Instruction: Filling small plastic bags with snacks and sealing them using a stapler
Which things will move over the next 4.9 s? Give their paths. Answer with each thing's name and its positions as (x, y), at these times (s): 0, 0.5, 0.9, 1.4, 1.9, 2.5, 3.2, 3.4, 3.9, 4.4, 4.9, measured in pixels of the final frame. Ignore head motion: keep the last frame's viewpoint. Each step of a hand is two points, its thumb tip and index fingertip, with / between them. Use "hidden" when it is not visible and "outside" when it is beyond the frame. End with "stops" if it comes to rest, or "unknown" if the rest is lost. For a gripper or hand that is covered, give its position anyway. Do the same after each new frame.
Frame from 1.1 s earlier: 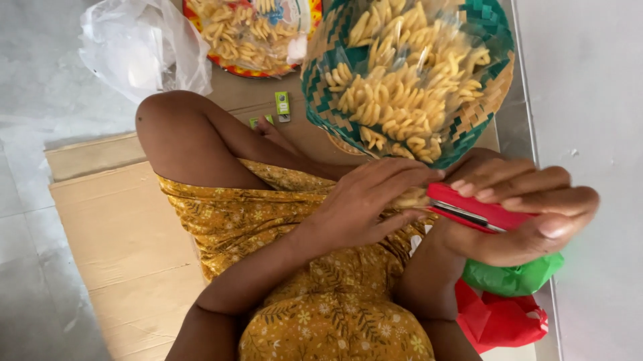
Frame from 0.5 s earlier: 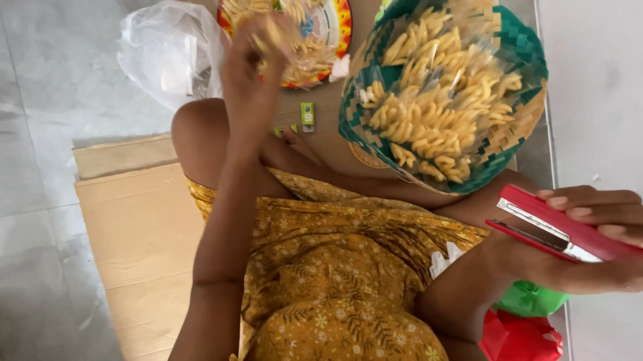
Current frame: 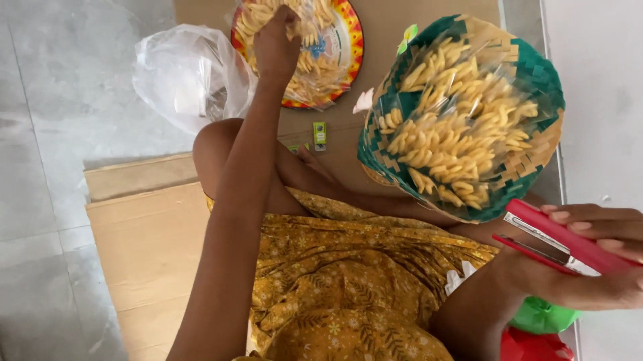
red stapler: (561, 244) (566, 243) (566, 244) (575, 249) (598, 260) (624, 282) (608, 283) (593, 281) (579, 273) (567, 271) (543, 270)
small clear bag of snacks: (292, 26) (307, 18) (307, 18) (307, 18) hidden hidden hidden hidden hidden hidden hidden
small clear bag of snacks: (422, 182) (422, 182) (422, 182) (422, 182) (422, 182) (420, 183) (451, 232) (453, 237) (466, 245) (464, 247) (462, 251)
left hand: (293, 38)/(292, 21) (287, 45)/(293, 34) (284, 61)/(295, 51) (284, 60)/(299, 38) (350, 71)/(348, 54) (418, 199)/(415, 174) (457, 238)/(462, 189) (463, 249)/(470, 202) (467, 257)/(484, 219) (467, 256)/(489, 211) (470, 259)/(485, 230)
right hand: (618, 292)/(619, 247) (619, 292)/(625, 248) (618, 290)/(630, 248) (617, 293)/outside outside outside outside outside outside/(637, 272) outside/(624, 273) (622, 284)/(584, 266)

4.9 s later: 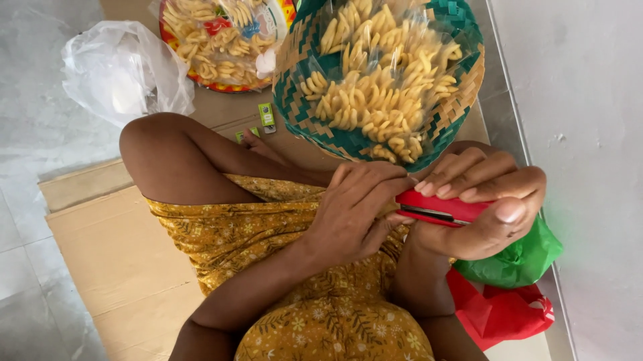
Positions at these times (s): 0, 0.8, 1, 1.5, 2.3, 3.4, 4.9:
red stapler: (447, 210) (476, 193) (476, 198) (447, 200) (430, 209) (506, 181) (509, 176)
small clear bag of snacks: (388, 208) (400, 191) (400, 185) (388, 197) (379, 208) (379, 176) (211, 25)
left hand: (405, 215)/(411, 183) (399, 205)/(403, 181) (396, 194)/(392, 180) (395, 200)/(392, 189) (395, 218)/(401, 178) (373, 182)/(388, 166) (203, 43)/(213, 24)
right hand: (511, 207)/(486, 197) (547, 206)/(529, 176) (555, 246)/(526, 184) (506, 216)/(495, 192) (489, 212)/(468, 199) (596, 196)/(558, 165) (541, 144)/(520, 158)

